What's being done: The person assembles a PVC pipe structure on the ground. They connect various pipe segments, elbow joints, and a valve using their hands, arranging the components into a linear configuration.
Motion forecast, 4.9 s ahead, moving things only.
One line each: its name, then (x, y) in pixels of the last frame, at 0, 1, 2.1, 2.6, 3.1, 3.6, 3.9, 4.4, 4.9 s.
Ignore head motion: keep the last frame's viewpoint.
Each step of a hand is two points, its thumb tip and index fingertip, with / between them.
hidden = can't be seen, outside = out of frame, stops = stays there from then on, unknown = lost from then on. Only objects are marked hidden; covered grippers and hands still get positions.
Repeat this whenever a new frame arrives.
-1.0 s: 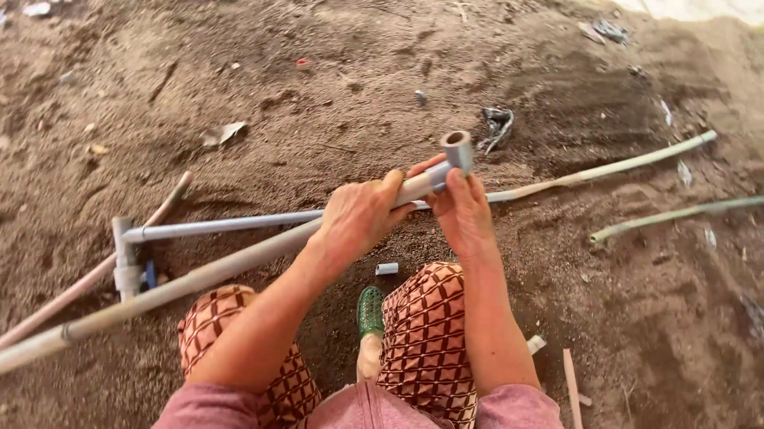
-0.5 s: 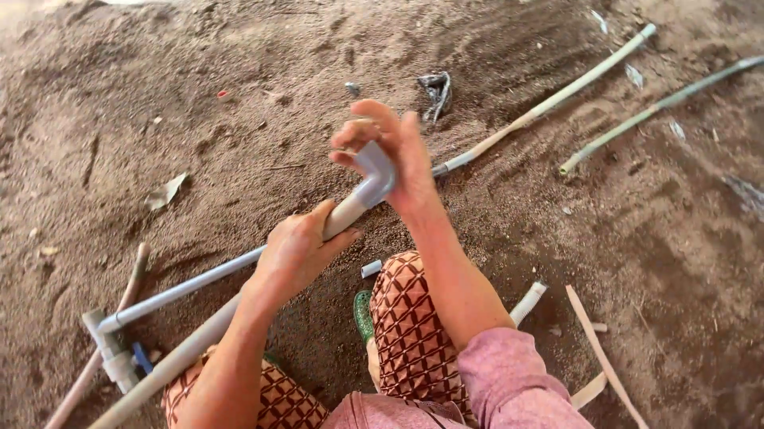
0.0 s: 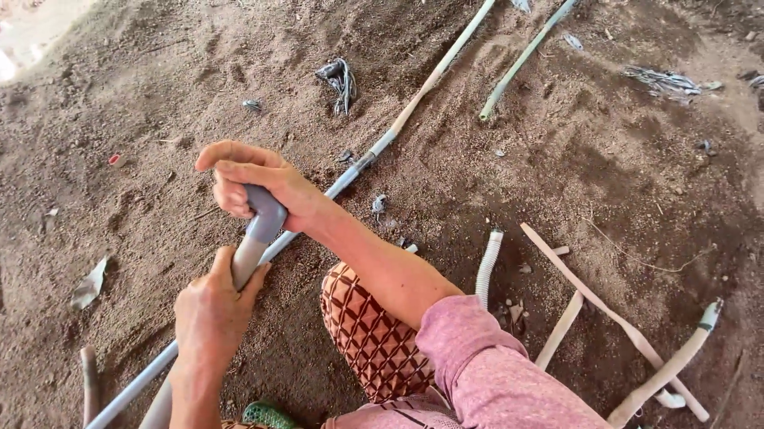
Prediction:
long thick grey PVC pipe: (165, 403) (170, 395) outside outside outside outside outside outside outside
grey PVC elbow joint: (266, 212) (265, 213) (282, 193) (291, 188) (288, 188) (286, 189) (279, 187) (265, 185) (262, 194)
left hand: (266, 269)/(239, 273) (269, 265)/(246, 262) (274, 269)/(255, 268) (275, 266)/(259, 269) (274, 265)/(261, 263) (273, 261)/(258, 256) (270, 255)/(252, 250) (264, 258)/(248, 255) (256, 257)/(235, 244)
right hand: (218, 174)/(200, 170) (229, 176)/(214, 180) (257, 155)/(246, 162) (273, 155)/(251, 159) (270, 154)/(249, 156) (265, 155)/(249, 157) (262, 151)/(248, 158) (263, 152)/(254, 168) (258, 157)/(247, 171)

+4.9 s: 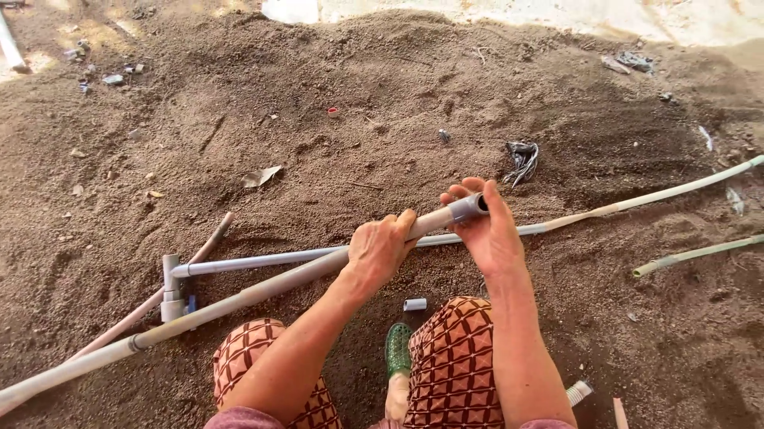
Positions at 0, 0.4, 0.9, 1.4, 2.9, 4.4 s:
long thick grey PVC pipe: (239, 302) (247, 304) (260, 290) (265, 289) (245, 301) (262, 299)
grey PVC elbow joint: (470, 207) (467, 210) (460, 209) (462, 212) (440, 222) (423, 223)
left hand: (411, 244)/(406, 224) (419, 245)/(410, 231) (399, 241)/(399, 223) (400, 244)/(394, 237) (398, 257)/(391, 233) (376, 255)/(366, 243)
right hand: (496, 182)/(470, 184) (482, 188)/(469, 196) (476, 191)/(457, 192) (469, 207)/(454, 190) (438, 194)/(427, 209) (426, 200)/(415, 204)

